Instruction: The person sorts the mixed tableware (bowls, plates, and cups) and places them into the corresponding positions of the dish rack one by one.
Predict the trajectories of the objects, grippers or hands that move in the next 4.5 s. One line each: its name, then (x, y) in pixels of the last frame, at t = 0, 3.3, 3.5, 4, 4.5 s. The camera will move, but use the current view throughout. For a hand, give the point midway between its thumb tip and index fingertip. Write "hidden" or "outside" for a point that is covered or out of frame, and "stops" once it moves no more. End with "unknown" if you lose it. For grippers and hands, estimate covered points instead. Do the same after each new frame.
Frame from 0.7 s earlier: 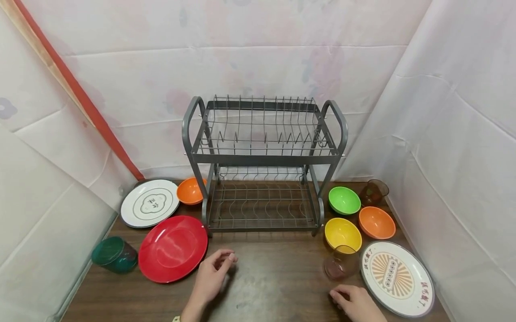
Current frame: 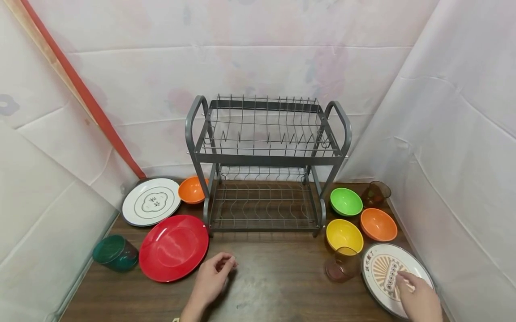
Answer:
white plate with orange sunburst: (397, 279) (403, 251) (385, 247) (345, 250) (312, 259)
left hand: (227, 260) (236, 257) (239, 256) (241, 261) (247, 263)
right hand: (393, 276) (450, 269) (429, 259) (382, 250) (342, 249)

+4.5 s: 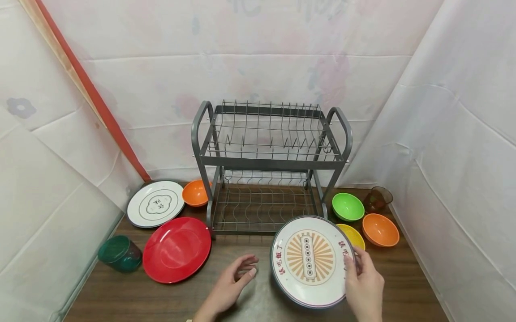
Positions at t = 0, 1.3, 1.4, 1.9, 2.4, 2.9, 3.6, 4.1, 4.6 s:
white plate with orange sunburst: (313, 261) (271, 268) (270, 267) (265, 263) (258, 257) (242, 229) (198, 168) (182, 119) (192, 96)
left hand: (249, 265) (238, 255) (238, 253) (236, 246) (229, 241) (209, 221) (148, 177) (138, 130) (156, 97)
right hand: (344, 253) (297, 258) (296, 258) (291, 256) (283, 252) (278, 259) (277, 267) (276, 270) (279, 271)

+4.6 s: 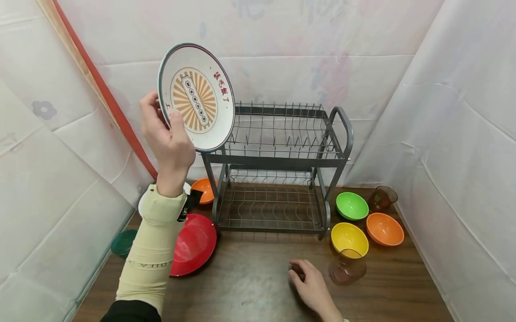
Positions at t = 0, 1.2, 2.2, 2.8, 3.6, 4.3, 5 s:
white plate with orange sunburst: (197, 98) (220, 99) stops
left hand: (163, 99) (200, 95) (201, 97) (194, 119) (192, 188) (209, 235) (208, 254)
right hand: (282, 267) (287, 268) (275, 275) (271, 275) (279, 266) stops

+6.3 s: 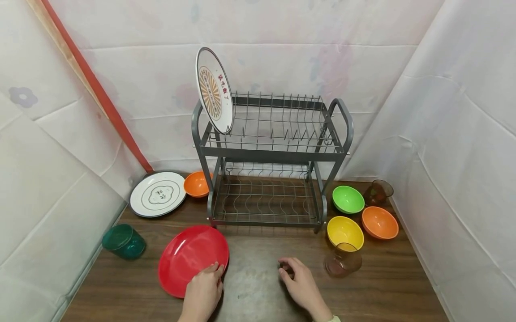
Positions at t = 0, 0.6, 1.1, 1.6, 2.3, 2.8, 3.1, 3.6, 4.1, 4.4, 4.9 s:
red plate: (193, 260) (217, 262) (247, 257) (261, 264) (271, 267) (277, 264) (276, 261) (275, 245) (273, 220) (271, 208) (274, 177)
left hand: (215, 277) (237, 281) (251, 290) (258, 300) (263, 294) (251, 276) (241, 269) (232, 257) stops
right hand: (272, 266) (267, 267) (272, 259) (282, 260) (290, 265) (296, 261) (297, 258) (298, 245) (295, 218) (294, 201) (307, 167)

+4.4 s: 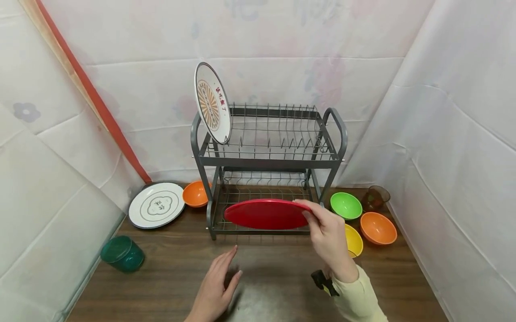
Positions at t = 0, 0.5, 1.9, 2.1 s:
red plate: (268, 214) (269, 182) (258, 96) hidden
right hand: (292, 207) (302, 173) (257, 80) unknown

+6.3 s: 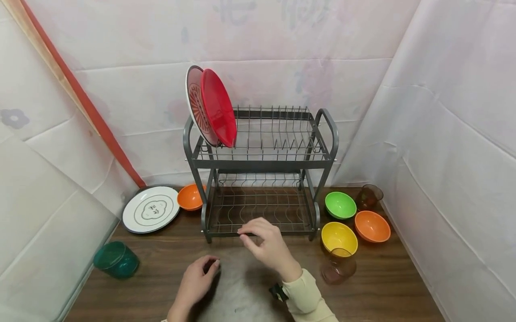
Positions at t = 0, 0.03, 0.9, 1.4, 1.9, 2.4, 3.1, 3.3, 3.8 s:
left hand: (212, 262) (209, 260) (156, 234) (147, 227) (147, 227) (148, 230) (143, 230) (143, 231) (139, 240)
right hand: (232, 235) (234, 237) (270, 256) (285, 260) (285, 262) (277, 267) (273, 268) stops

